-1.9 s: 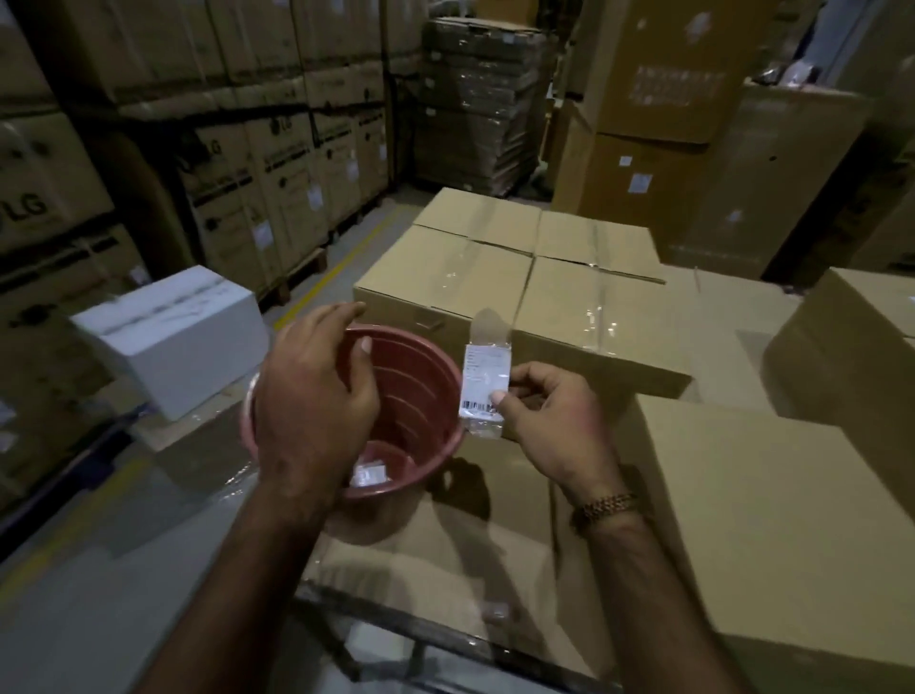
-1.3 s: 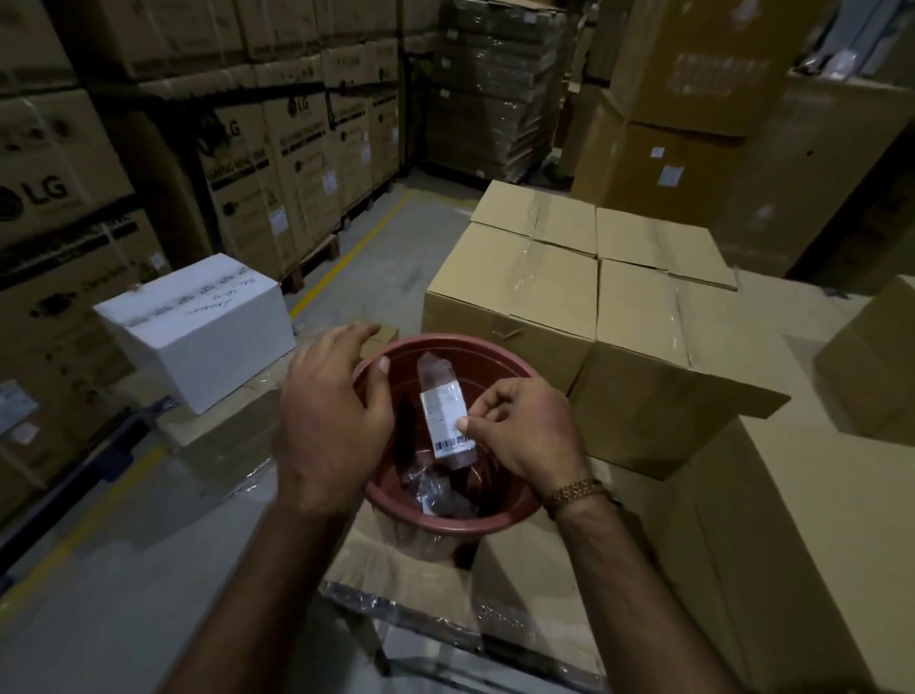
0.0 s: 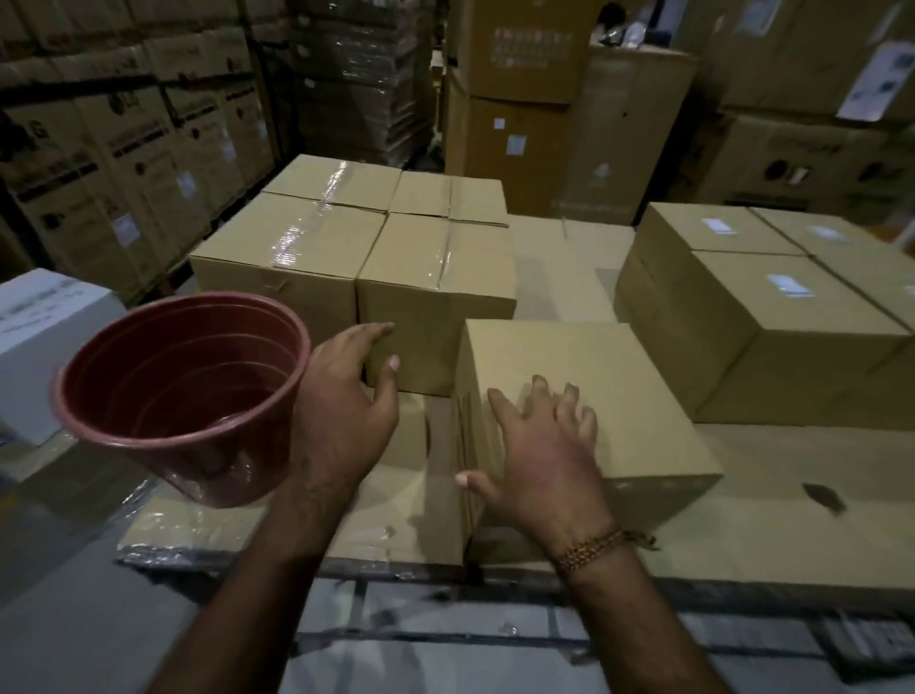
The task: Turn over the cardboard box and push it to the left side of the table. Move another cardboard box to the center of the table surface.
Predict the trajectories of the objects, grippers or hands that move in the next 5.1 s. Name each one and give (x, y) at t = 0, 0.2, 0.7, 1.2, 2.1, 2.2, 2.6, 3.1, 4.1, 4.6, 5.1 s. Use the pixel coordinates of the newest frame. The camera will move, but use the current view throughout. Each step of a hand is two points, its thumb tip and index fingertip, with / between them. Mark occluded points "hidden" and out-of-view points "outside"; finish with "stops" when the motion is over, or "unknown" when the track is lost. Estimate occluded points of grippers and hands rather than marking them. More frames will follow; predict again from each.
brown cardboard box: (579, 422) (594, 431) (640, 421) (659, 416) (622, 348) (616, 334) (594, 286) (566, 257) (555, 240) (562, 246) (562, 246)
left hand: (389, 364)/(387, 327) (423, 392)/(415, 358) (518, 443)/(500, 403) (604, 462)/(551, 420) (597, 363)/(582, 333) (587, 346)/(572, 320) (555, 247)/(539, 219) (521, 233)/(505, 209) (521, 229)/(508, 211) (608, 219)/(598, 196) (730, 292)/(715, 265)
right hand: (456, 461)/(493, 383) (511, 467)/(539, 403) (674, 413)/(678, 372) (780, 407)/(758, 367) (680, 354)/(693, 327) (665, 340)/(680, 313) (634, 275)/(643, 266) (590, 247)/(611, 230) (572, 245)/(602, 196) (638, 251)/(644, 238) (796, 301)/(796, 290)

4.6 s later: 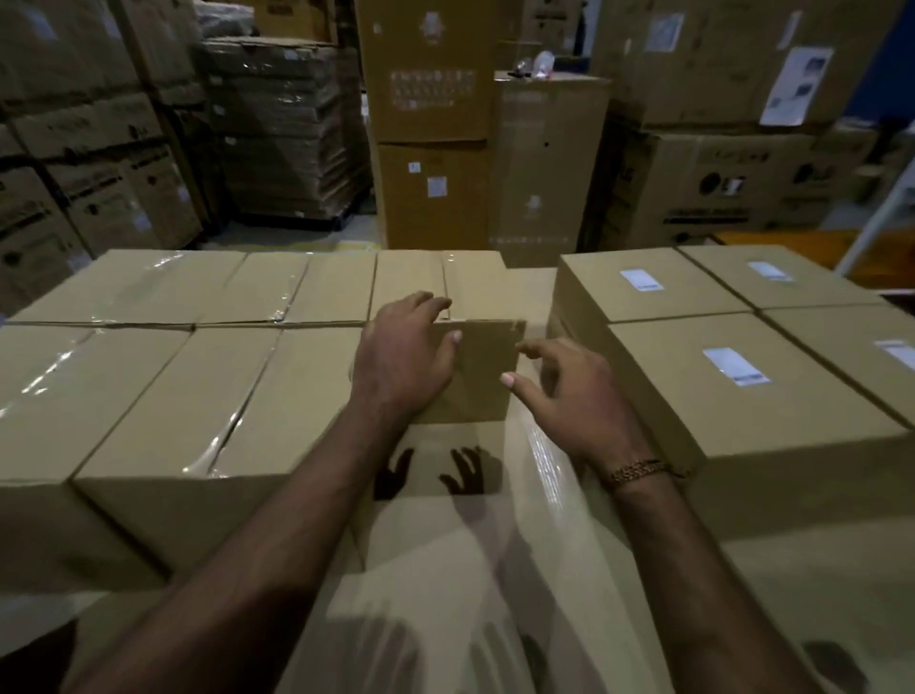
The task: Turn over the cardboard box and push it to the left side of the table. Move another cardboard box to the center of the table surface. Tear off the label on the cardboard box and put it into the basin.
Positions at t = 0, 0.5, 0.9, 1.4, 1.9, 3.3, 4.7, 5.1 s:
brown cardboard box: (743, 415) (743, 415) (743, 415) (705, 423) (700, 439) (566, 573) (555, 581) (558, 579)
white barcode label with tape: (735, 366) (735, 366) (735, 366) (735, 366) (728, 385) (584, 532) stops
left hand: (458, 328)/(445, 293) (643, 428)/(617, 382) (756, 456)/(714, 401) (735, 470)/(715, 411) (721, 489)/(704, 436) (520, 517)/(465, 478) (512, 517)/(487, 471) (514, 516)/(488, 471)
right hand: (505, 373)/(517, 345) (740, 435)/(738, 411) (831, 455)/(843, 405) (839, 464)/(830, 430) (826, 480)/(820, 450) (702, 511)/(705, 508) (576, 503)/(538, 475) (584, 491)/(553, 484)

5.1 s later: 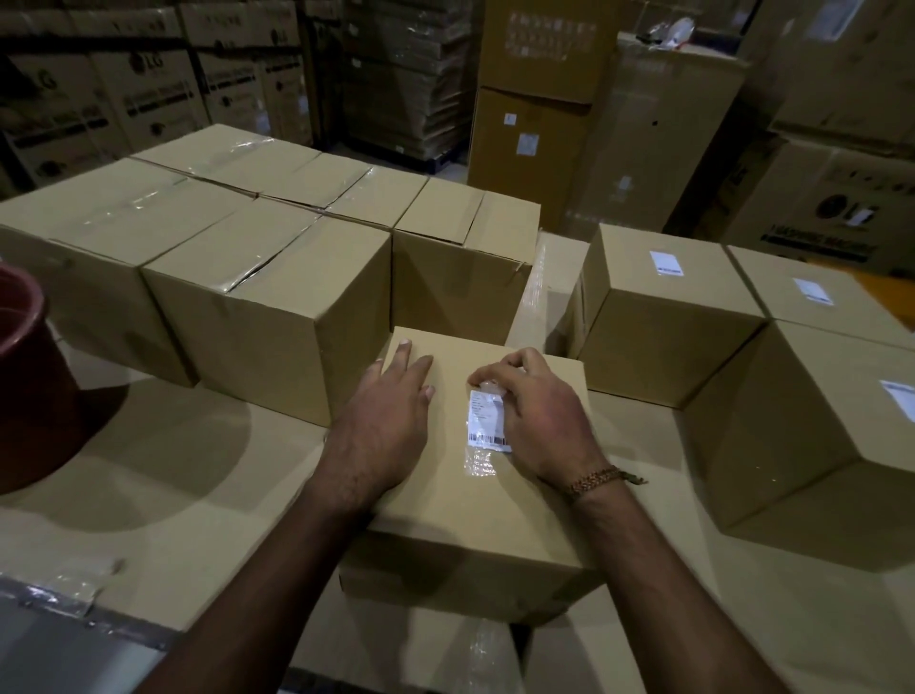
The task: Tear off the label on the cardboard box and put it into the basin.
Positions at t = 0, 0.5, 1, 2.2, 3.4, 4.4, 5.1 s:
right hand: (499, 389)/(476, 376) (508, 371)/(481, 363) (493, 379)/(475, 377) (487, 373)/(483, 377) (497, 386)/(489, 385) (493, 392)/(489, 340) (495, 453)/(520, 381)

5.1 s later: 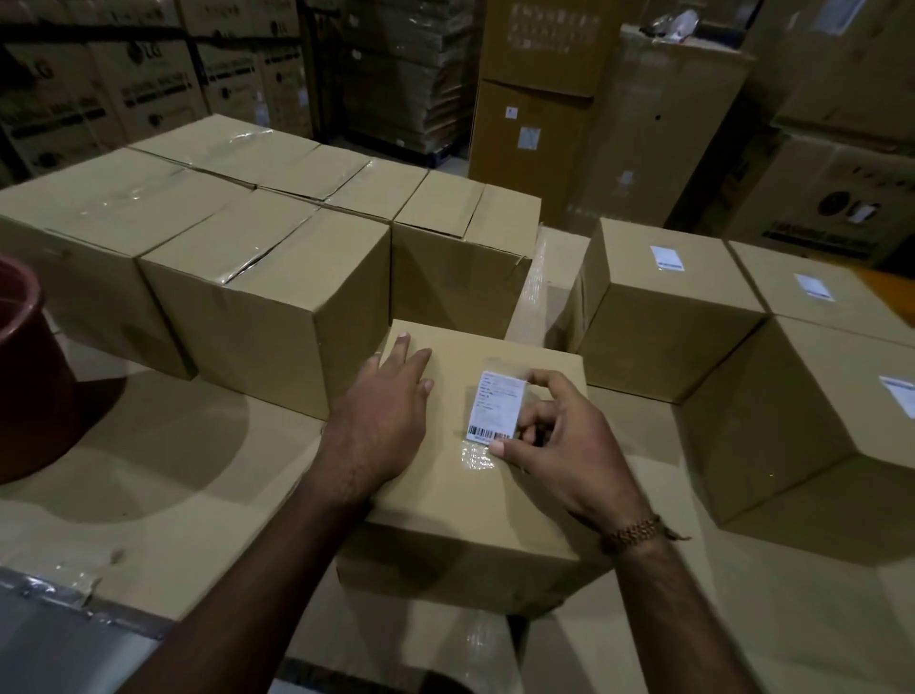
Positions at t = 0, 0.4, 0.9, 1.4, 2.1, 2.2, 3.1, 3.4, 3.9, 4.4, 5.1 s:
brown cardboard box: (472, 469) (472, 469) (472, 469) (473, 469) (473, 465) (473, 465) (471, 461) (471, 460) (478, 463) (494, 467) (502, 461)
white barcode label with tape: (495, 408) (497, 412) (500, 414) (506, 414) (508, 417) (507, 406) (490, 401) (486, 403) (516, 379) (516, 387) (381, 341)
left hand: (430, 377)/(428, 345) (429, 377)/(427, 346) (431, 378)/(427, 346) (431, 379)/(427, 349) (431, 378)/(427, 346) (432, 378)/(426, 346) (429, 378)/(426, 346) (428, 376)/(426, 346) (427, 375)/(425, 347) (418, 385)/(421, 355) (107, 353)/(69, 278)
right hand: (492, 447)/(518, 374) (492, 445)/(512, 383) (498, 449)/(515, 389) (504, 452)/(519, 389) (496, 431)/(499, 400) (496, 430)/(502, 399) (501, 437)/(519, 395) (498, 436)/(507, 401) (511, 423)/(504, 412) (478, 417)/(469, 418) (300, 377)/(293, 370)

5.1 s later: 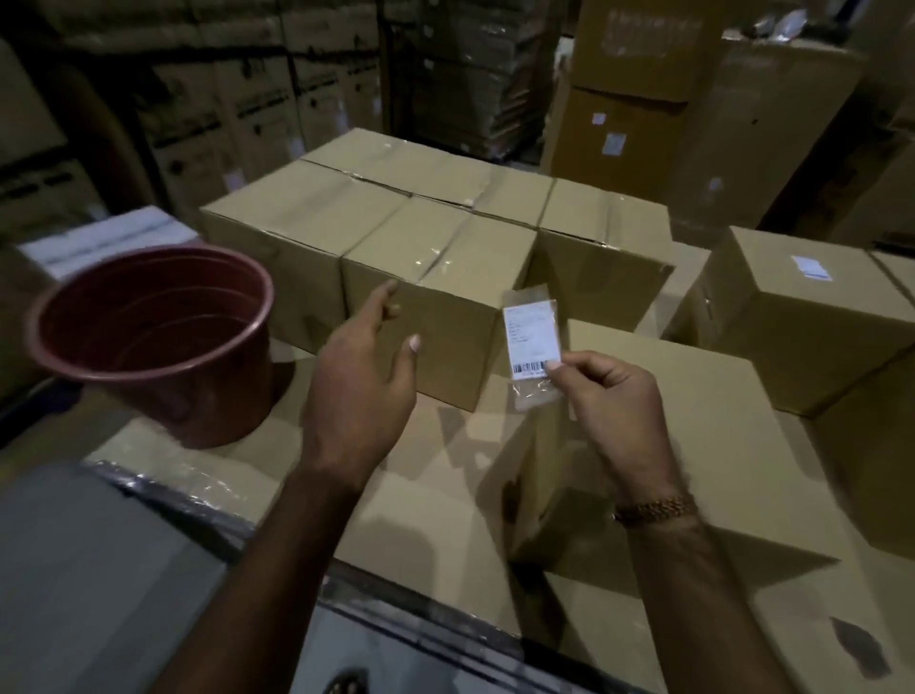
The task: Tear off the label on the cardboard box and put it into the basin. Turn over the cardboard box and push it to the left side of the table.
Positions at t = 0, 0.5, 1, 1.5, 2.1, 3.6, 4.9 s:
brown cardboard box: (665, 451) (665, 451) (665, 451) (665, 451) (665, 451) (672, 443) (637, 436)
white barcode label with tape: (532, 341) (341, 306) (263, 332) (247, 417) (247, 417) hidden hidden
left hand: (414, 338)/(391, 276) (109, 237)/(88, 196) (68, 257)/(56, 227) (71, 258)/(62, 231) (172, 252)/(169, 217) (513, 439)/(545, 398) (607, 457)/(575, 399)
right hand: (552, 367)/(546, 361) (282, 296)/(276, 301) (177, 295)/(179, 292) (198, 283)/(214, 275) (248, 296)/(251, 293) (654, 451)/(696, 418) (825, 507)/(832, 476)

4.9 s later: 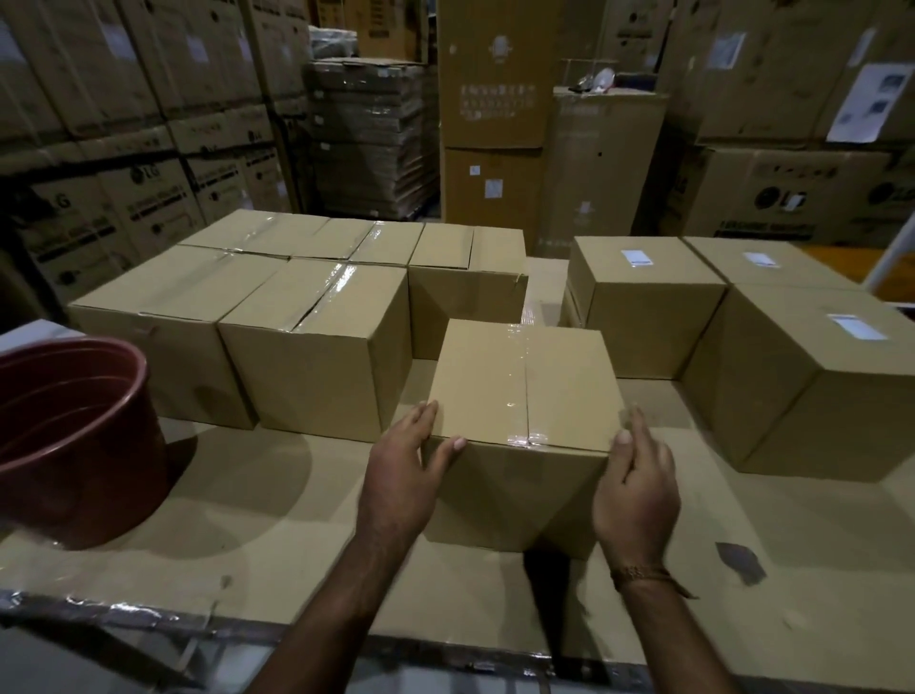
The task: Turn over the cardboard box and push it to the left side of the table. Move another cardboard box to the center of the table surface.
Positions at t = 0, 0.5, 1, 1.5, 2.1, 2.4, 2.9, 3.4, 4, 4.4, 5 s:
brown cardboard box: (522, 426) (490, 388) (466, 355) (453, 346) (456, 338) stops
brown cardboard box: (639, 301) (639, 301) (639, 301) (639, 301) (639, 301) (639, 301) (639, 301) (621, 307) (614, 318) (623, 354) (643, 425)
left hand: (457, 439)/(427, 397) (416, 399)/(393, 342) (384, 366)/(378, 317) (377, 357)/(374, 326) (374, 336)/(389, 307) (476, 308)/(469, 279) (618, 282)/(610, 250) (628, 299)/(612, 259) (605, 307)/(599, 281) (611, 341)/(604, 312) (609, 431)/(610, 387)
right hand: (629, 434)/(639, 410) (528, 407)/(581, 371) (502, 366)/(549, 335) (490, 363)/(528, 325) (501, 363)/(564, 305) (577, 334)/(606, 308) (663, 299)/(685, 264) (661, 293)/(673, 271) (660, 302)/(666, 287) (675, 335)/(697, 302) (687, 415)/(736, 387)

